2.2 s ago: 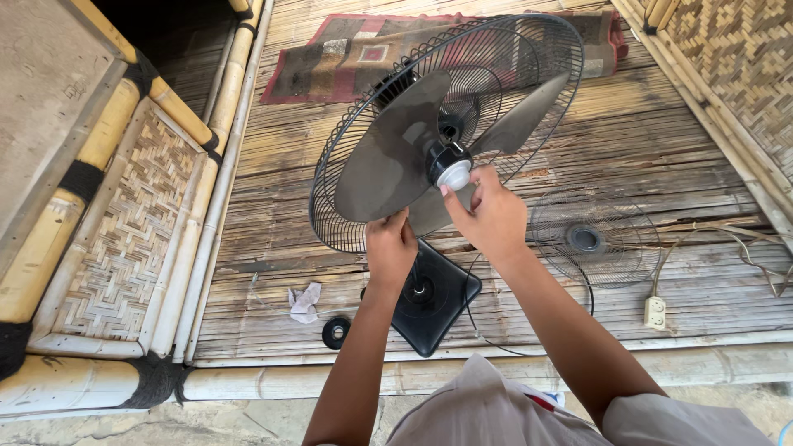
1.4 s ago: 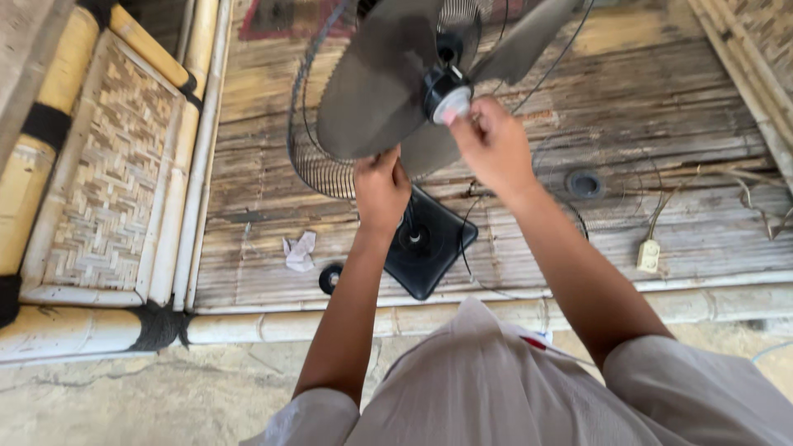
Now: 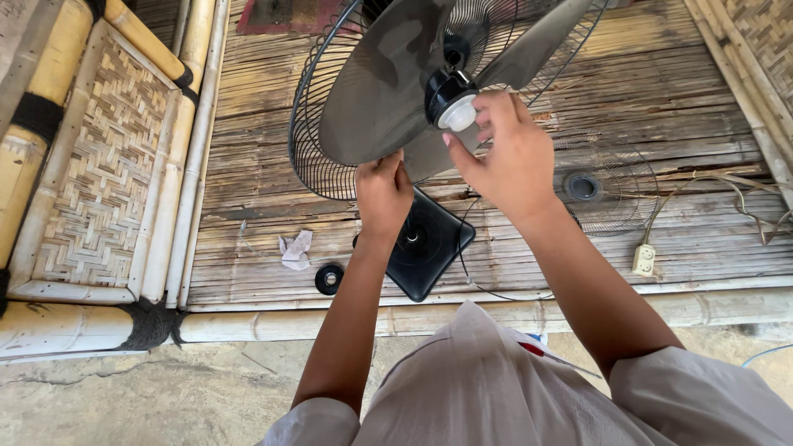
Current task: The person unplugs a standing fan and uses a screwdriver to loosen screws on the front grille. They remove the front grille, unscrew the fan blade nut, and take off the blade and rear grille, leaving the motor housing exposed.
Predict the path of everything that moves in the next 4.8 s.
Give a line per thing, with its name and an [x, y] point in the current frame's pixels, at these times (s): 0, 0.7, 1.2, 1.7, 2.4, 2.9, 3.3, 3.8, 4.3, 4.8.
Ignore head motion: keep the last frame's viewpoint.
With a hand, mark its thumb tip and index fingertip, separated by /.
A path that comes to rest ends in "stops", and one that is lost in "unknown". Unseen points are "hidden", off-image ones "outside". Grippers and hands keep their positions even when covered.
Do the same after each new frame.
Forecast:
round white blade cap nut: [458, 114] [456, 113] [458, 117] [458, 128] [453, 117] [418, 156] [422, 176] [470, 186] [543, 226] [576, 223]
dark three-blade fan propeller: [447, 94] [447, 92] [447, 98] [449, 106] [443, 97] [448, 102] [450, 101] [435, 80] stops
left hand: [397, 167]/[401, 149] [397, 166]/[401, 147] [397, 169]/[402, 151] [401, 169]/[405, 159] [396, 169]/[400, 152] [399, 169]/[402, 156] [405, 170]/[404, 157] [406, 161]/[389, 145] [477, 197]/[472, 185] [534, 198]/[525, 211]
right hand: [451, 137]/[480, 109] [451, 128]/[472, 110] [450, 130]/[468, 124] [451, 143]/[476, 136] [446, 136]/[471, 130] [439, 152]/[437, 151] [450, 160]/[428, 163] [486, 182]/[461, 173] [549, 225]/[551, 225] [580, 225]/[588, 222]

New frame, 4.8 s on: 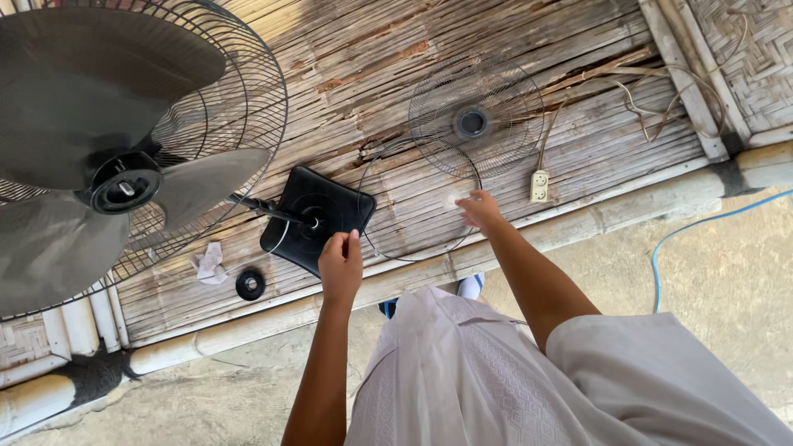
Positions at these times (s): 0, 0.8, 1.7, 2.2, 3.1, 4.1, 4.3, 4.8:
dark three-blade fan propeller: [123, 183] [123, 183] [157, 207] [171, 220] [176, 223] [178, 211] stops
large black wire rear grille: [105, 155] [105, 155] [101, 195] [113, 201] [140, 179] [154, 159] [157, 159] [167, 144]
left hand: [356, 231]/[354, 244] [242, 270]/[241, 264] [133, 310]/[133, 306] [136, 321]/[130, 319] [144, 315]/[142, 318] [143, 307]/[141, 310] stops
right hand: [457, 204]/[469, 194] [358, 183]/[354, 179] [142, 253]/[146, 203] [162, 263]/[160, 217] [166, 262]/[158, 220] [169, 250]/[164, 209] [166, 251]/[175, 201] [157, 257]/[180, 205]

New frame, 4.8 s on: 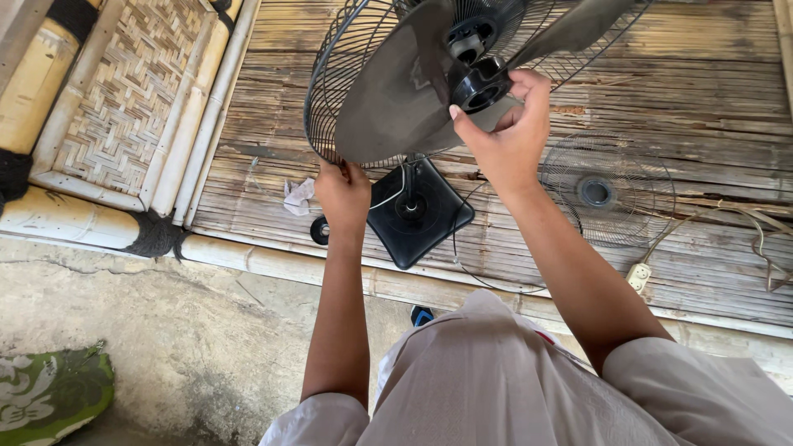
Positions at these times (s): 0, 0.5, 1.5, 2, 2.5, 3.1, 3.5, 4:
dark three-blade fan propeller: [478, 85] [480, 89] [471, 87] [494, 110] [551, 179] [554, 276] [574, 249] [611, 209]
large black wire rear grille: [467, 37] [476, 30] [452, 34] [460, 33] [437, 14] stops
left hand: [350, 160]/[345, 158] [349, 156]/[344, 158] outside outside [377, 48]/[353, 23] [492, 204]/[485, 208] [511, 226]/[511, 230] [514, 204]/[511, 206]
right hand: [455, 111]/[509, 76] [459, 108]/[515, 80] [441, 101]/[494, 54] [464, 125]/[518, 81] [548, 179]/[581, 166] [584, 250]/[572, 272] [615, 219]/[601, 233] [630, 219]/[624, 226]

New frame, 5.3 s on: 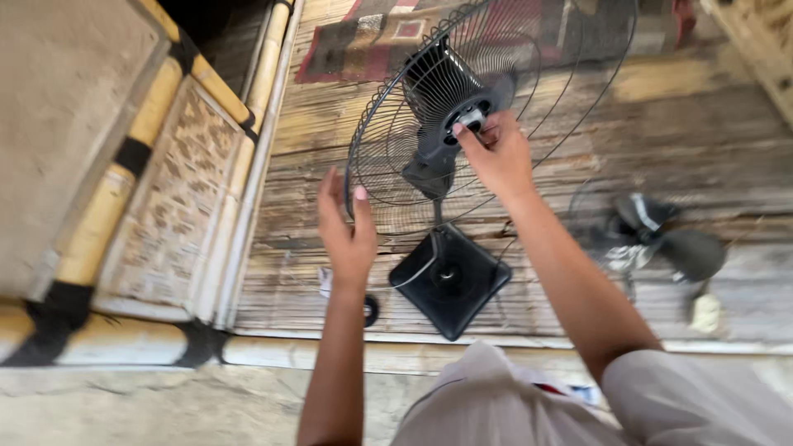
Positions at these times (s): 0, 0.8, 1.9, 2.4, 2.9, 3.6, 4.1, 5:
white notched grille lock nut: [468, 121] [484, 118] stops
large black wire rear grille: [477, 111] [493, 109] stops
left hand: [361, 191]/[336, 173] [366, 185]/[371, 185] [376, 189]/[380, 193] [379, 189]/[382, 195] [380, 192]/[384, 200] stops
right hand: [459, 130]/[485, 132] [469, 131]/[498, 136] [481, 131]/[514, 133] [483, 127]/[511, 130] [476, 128]/[491, 156] [472, 137]/[492, 153] [480, 147]/[507, 131] [480, 149]/[503, 139]

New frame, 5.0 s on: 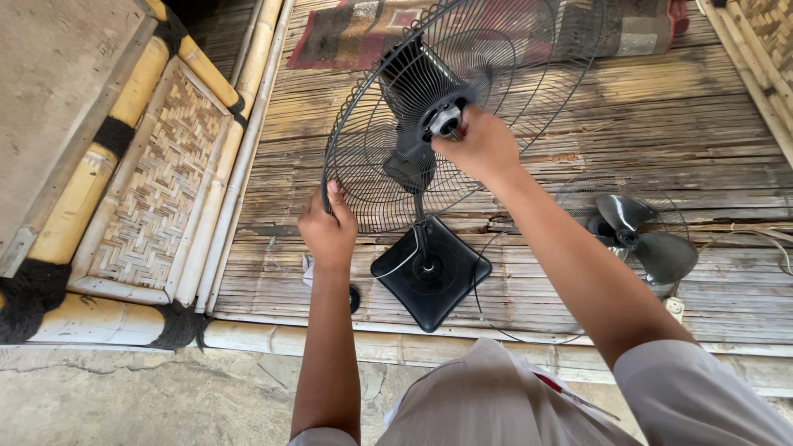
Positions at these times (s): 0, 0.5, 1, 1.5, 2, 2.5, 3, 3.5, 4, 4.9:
left hand: [333, 183]/[340, 193] [332, 184]/[339, 192] [331, 184]/[338, 190] [334, 185]/[340, 192] [334, 186]/[341, 194] [335, 187]/[339, 194] [338, 190]/[340, 195] [336, 190]/[339, 196] [341, 191]/[343, 196] [349, 197]/[353, 188]
right hand: [439, 146]/[463, 137] [440, 139]/[450, 117] [450, 151]/[464, 120] [464, 134]/[462, 115] [468, 135]/[462, 118] [430, 121]/[438, 126] [458, 106]/[449, 121] [432, 134]/[464, 111] [434, 130]/[460, 111] [430, 141]/[450, 116]

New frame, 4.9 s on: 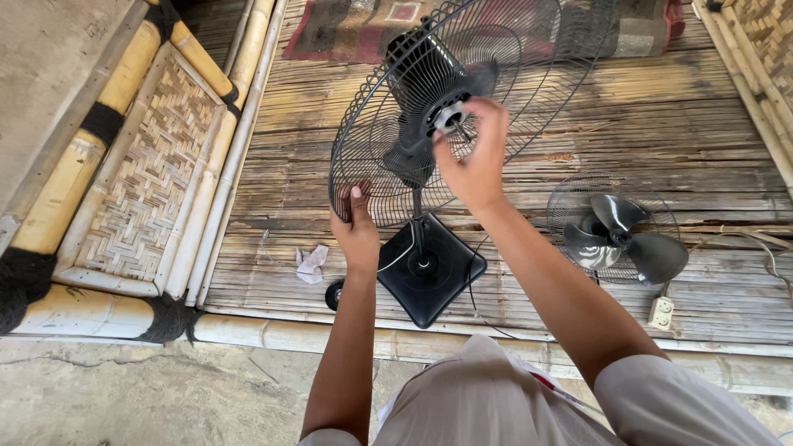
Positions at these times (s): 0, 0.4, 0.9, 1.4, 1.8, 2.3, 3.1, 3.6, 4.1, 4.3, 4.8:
white notched grille lock nut: [450, 118] [454, 117] [453, 120] [458, 135] [464, 141] [521, 213] [547, 284] [547, 284] [547, 284] [547, 284] hidden
large black wire rear grille: [458, 103] [464, 101] [463, 103] [463, 102] [463, 104] [466, 95] [512, 90] [512, 90] [441, 108] [424, 145] [460, 238]
left hand: [355, 190]/[359, 181] [358, 191]/[365, 184] [357, 190]/[364, 183] [359, 190]/[365, 182] [362, 191]/[369, 185] [377, 209]/[374, 207] [503, 257]/[501, 268] [392, 240]/[371, 231] [321, 192]/[329, 180] [300, 209]/[315, 196] [337, 260]/[355, 253]
right hand: [442, 136]/[464, 111] [452, 127]/[473, 102] [454, 132]/[487, 96] [444, 151]/[454, 135] [461, 129]/[462, 127] [529, 197]/[530, 203] [576, 305]/[588, 306] [557, 204]/[552, 207] [553, 91]/[540, 92] [574, 114]/[560, 121] [605, 238]/[587, 241]

